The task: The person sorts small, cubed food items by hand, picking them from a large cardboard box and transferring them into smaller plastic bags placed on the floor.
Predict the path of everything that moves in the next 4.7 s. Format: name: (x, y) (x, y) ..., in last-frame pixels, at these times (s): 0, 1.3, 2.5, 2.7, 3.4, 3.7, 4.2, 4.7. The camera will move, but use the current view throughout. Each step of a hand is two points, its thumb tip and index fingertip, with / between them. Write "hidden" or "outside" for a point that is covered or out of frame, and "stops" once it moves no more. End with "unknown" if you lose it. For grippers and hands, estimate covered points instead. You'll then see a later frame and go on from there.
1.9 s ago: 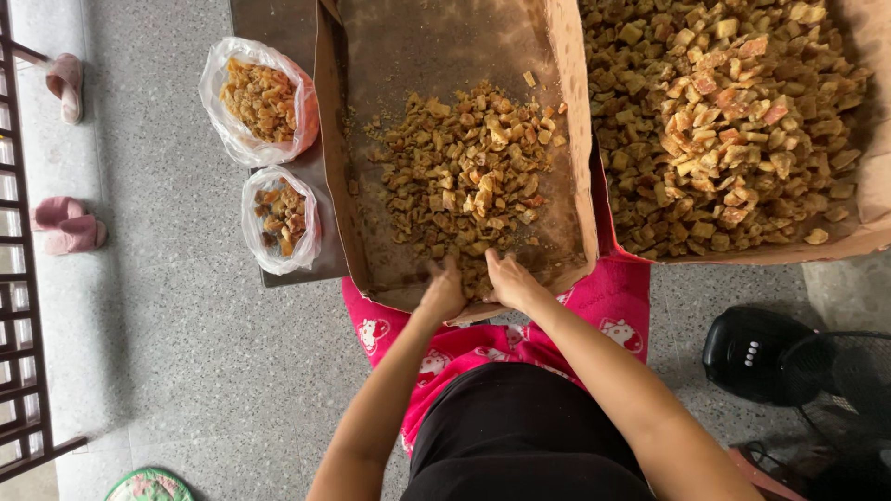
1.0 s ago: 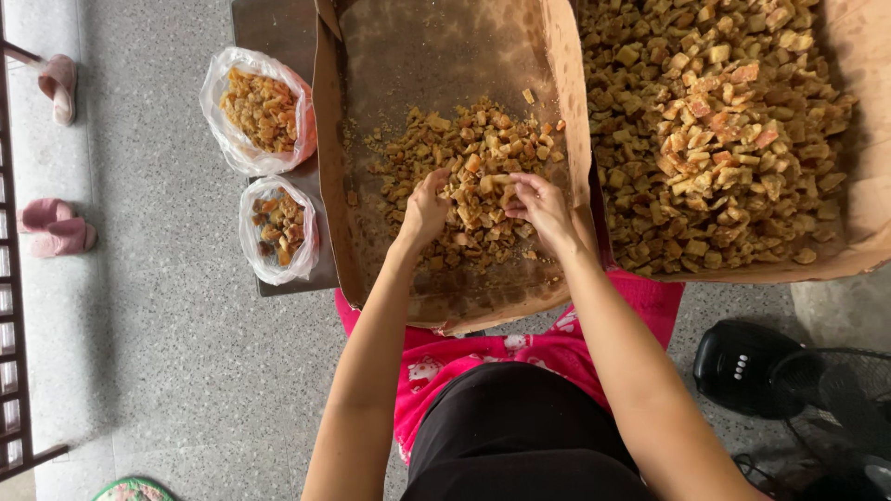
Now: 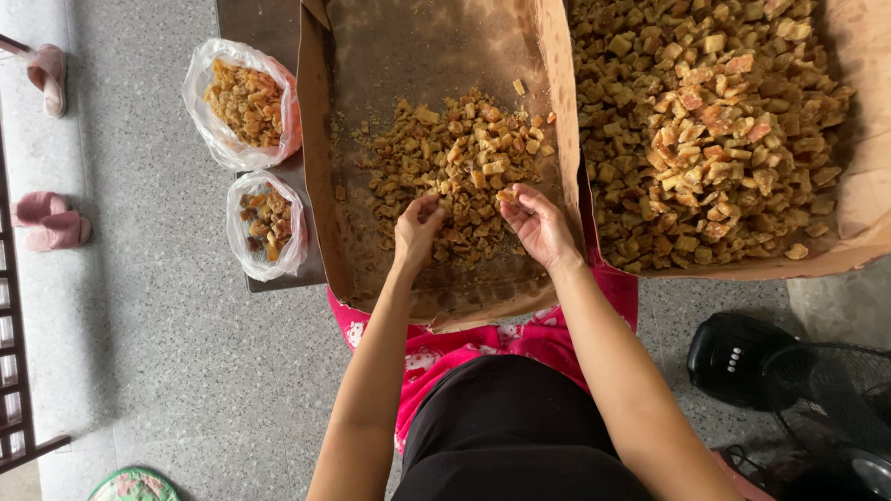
handful of golden food cubes: (507, 196) (522, 211) (519, 207) (523, 206) (529, 213) (530, 209) (513, 212) (520, 210)
left hand: (439, 212)/(434, 200) (451, 215)/(446, 201) (457, 233)/(446, 211) (456, 223)/(455, 209) (479, 174)/(484, 161) (470, 166)/(470, 158) (481, 167)/(488, 159) (484, 163)/(483, 157)
right hand: (522, 199)/(516, 189) (537, 186)/(514, 197) (525, 189)/(516, 195) (531, 189)/(519, 191) (541, 187)/(526, 193) (557, 181)/(529, 187) (537, 184)/(510, 194) (548, 185)/(521, 193)

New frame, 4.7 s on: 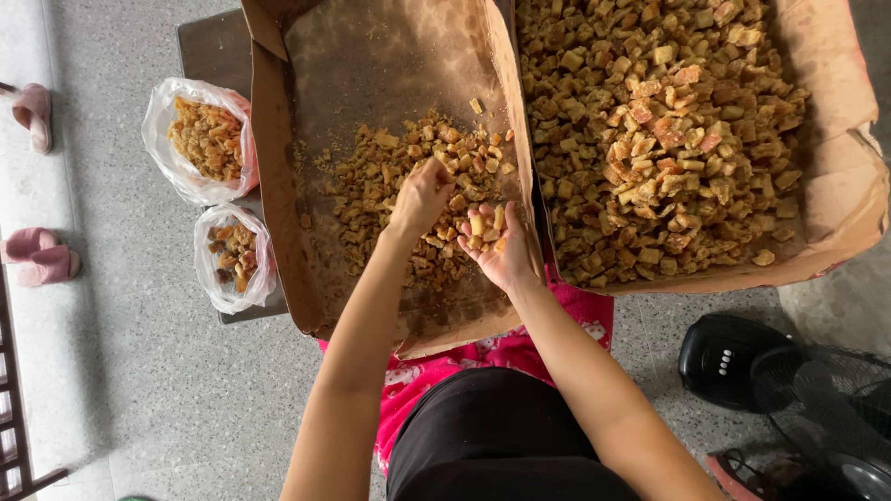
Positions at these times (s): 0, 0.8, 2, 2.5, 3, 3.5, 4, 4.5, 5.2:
handful of golden food cubes: (484, 228) (486, 231) (481, 235) (490, 232) (500, 231) (479, 233) (457, 239) (474, 240) (628, 138)
left hand: (447, 184)/(446, 178) (478, 162)/(495, 148) (460, 213)/(463, 211) (449, 230)/(453, 225) (438, 230)/(444, 222) (429, 231)/(435, 224) (428, 238)/(430, 203) (447, 235)/(447, 208) (446, 212)/(462, 193)
right hand: (511, 202)/(484, 212) (501, 207)/(482, 209) (506, 207)/(474, 208) (513, 205)/(486, 212) (521, 206)/(494, 212) (505, 205)/(477, 209) (468, 226)/(460, 221) (485, 212)/(464, 215) (606, 142)/(616, 123)

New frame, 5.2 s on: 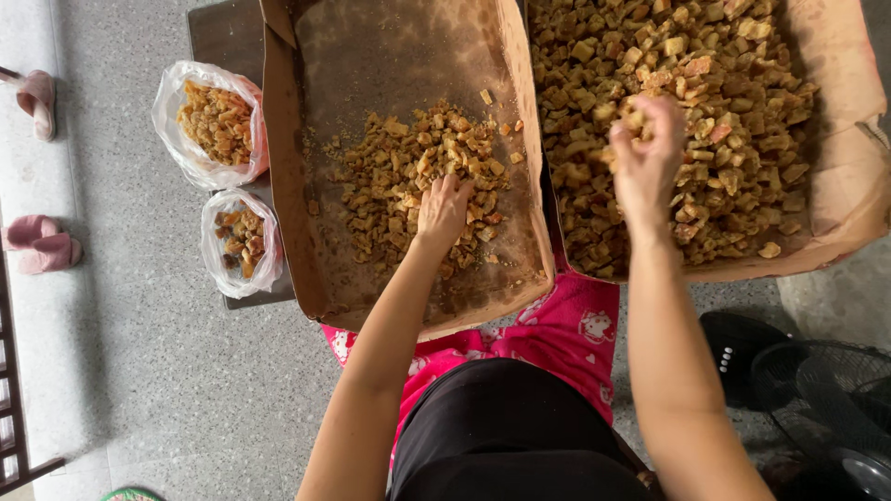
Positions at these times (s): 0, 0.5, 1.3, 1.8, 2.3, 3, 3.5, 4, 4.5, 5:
handful of golden food cubes: hidden hidden hidden (470, 211) (474, 202) (494, 211) (504, 213) (479, 224) (473, 214) (492, 216)
left hand: (453, 200)/(469, 181) (435, 207)/(431, 181) (453, 202)/(465, 200) (458, 203)/(456, 206) (464, 210)/(467, 208) (465, 205)/(469, 191) (459, 224)/(465, 215) (454, 204)/(457, 216) (449, 202)/(462, 207) (480, 202)/(483, 182)
right hand: (613, 127)/(624, 108) (480, 220)/(479, 206) (496, 195)/(484, 199) (482, 208)/(480, 205) (484, 208)/(479, 196) (506, 185)/(490, 193) (508, 186)/(496, 193) (478, 209)/(465, 209) (479, 209)/(469, 203) (502, 185)/(483, 193)

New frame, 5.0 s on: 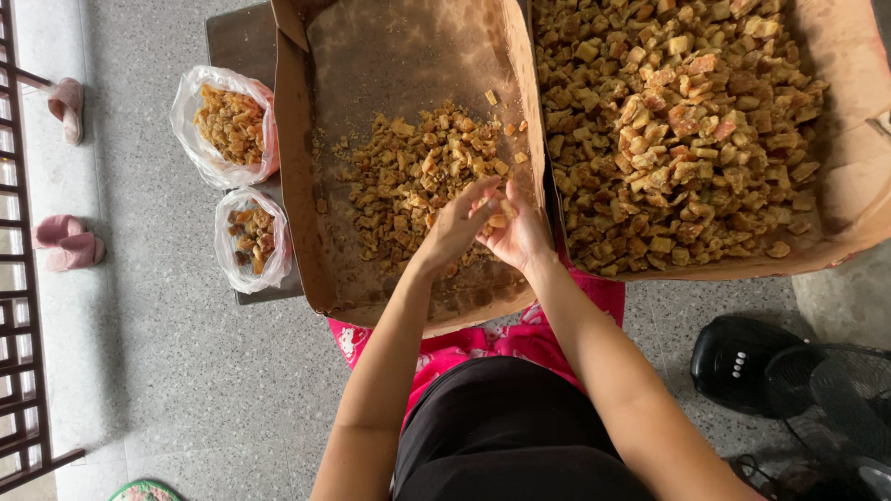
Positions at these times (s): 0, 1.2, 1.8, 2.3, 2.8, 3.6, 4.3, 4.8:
handful of golden food cubes: (497, 216) (519, 242) (518, 236) (516, 237) (507, 234) (643, 71) hidden hidden
handful of golden food cubes: hidden hidden hidden hidden hidden hidden (433, 225) (451, 230)
left hand: (485, 202)/(489, 182) (471, 213)/(477, 209) (476, 239)/(486, 227) (473, 254)/(477, 251) (498, 237)/(501, 220) (433, 248)/(438, 229) (423, 226)/(433, 222) (445, 229)/(446, 225)
right hand: (508, 185)/(488, 194) (543, 212)/(520, 221) (540, 207)/(516, 217) (538, 206)/(514, 215) (535, 205)/(503, 207) (671, 51)/(680, 49) (466, 237)/(466, 232) (462, 236)/(454, 229)

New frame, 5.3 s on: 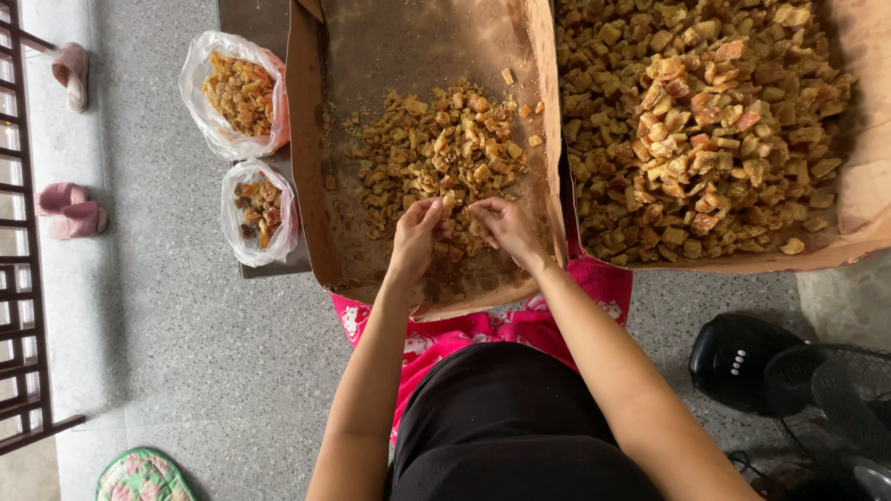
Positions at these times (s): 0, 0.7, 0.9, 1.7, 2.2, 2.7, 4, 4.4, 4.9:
handful of golden food cubes: (448, 203) (514, 224) (504, 223) (498, 215) (510, 212) (506, 212) (513, 210) (513, 203) (498, 208)
left hand: (437, 203)/(445, 201) (444, 224)/(446, 214) (434, 214)/(440, 204) (465, 204)/(470, 195) (453, 236)/(450, 232) (460, 202)/(468, 192) (431, 249)/(416, 239) (428, 248)/(417, 229) (447, 228)/(449, 205)
right hand: (475, 207)/(465, 211) (510, 184)/(501, 190) (495, 192)/(484, 189) (501, 186)/(490, 205) (513, 179)/(498, 190) (519, 176)/(498, 191) (526, 171)/(513, 189) (529, 172)/(504, 177) (519, 176)/(484, 181)

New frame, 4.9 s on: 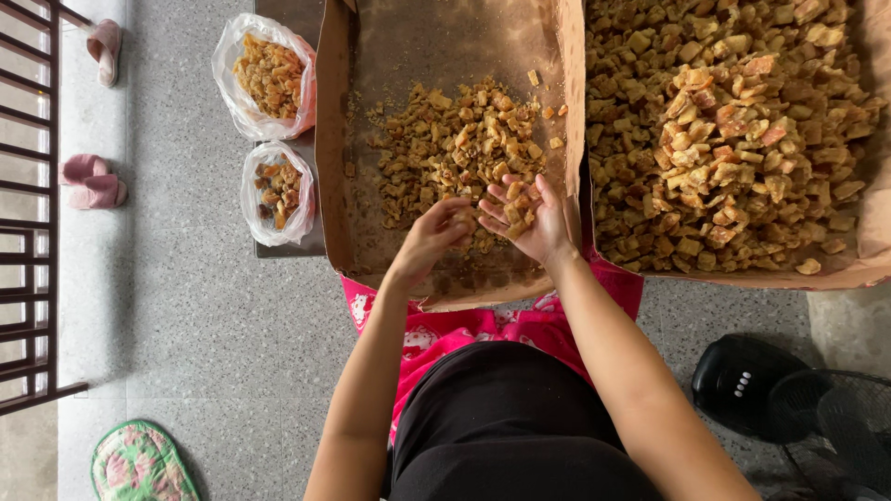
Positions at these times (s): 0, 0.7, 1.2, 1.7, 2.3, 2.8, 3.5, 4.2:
handful of golden food cubes: (518, 207) (524, 208) (517, 206) (522, 204) (698, 66) hidden hidden hidden
left hand: (466, 222)/(470, 199) (441, 227)/(434, 210) (444, 213)/(453, 215) (463, 198)/(469, 180) (420, 214)/(412, 194) (430, 204)/(425, 184) (447, 192)/(447, 167) (466, 149)/(470, 151)
right hand: (542, 177)/(506, 179) (545, 175)/(521, 182) (539, 175)/(509, 176) (538, 175)/(517, 177) (760, 10)/(774, 17) (505, 192)/(507, 179) (512, 202)/(516, 181) (524, 203)/(526, 190)

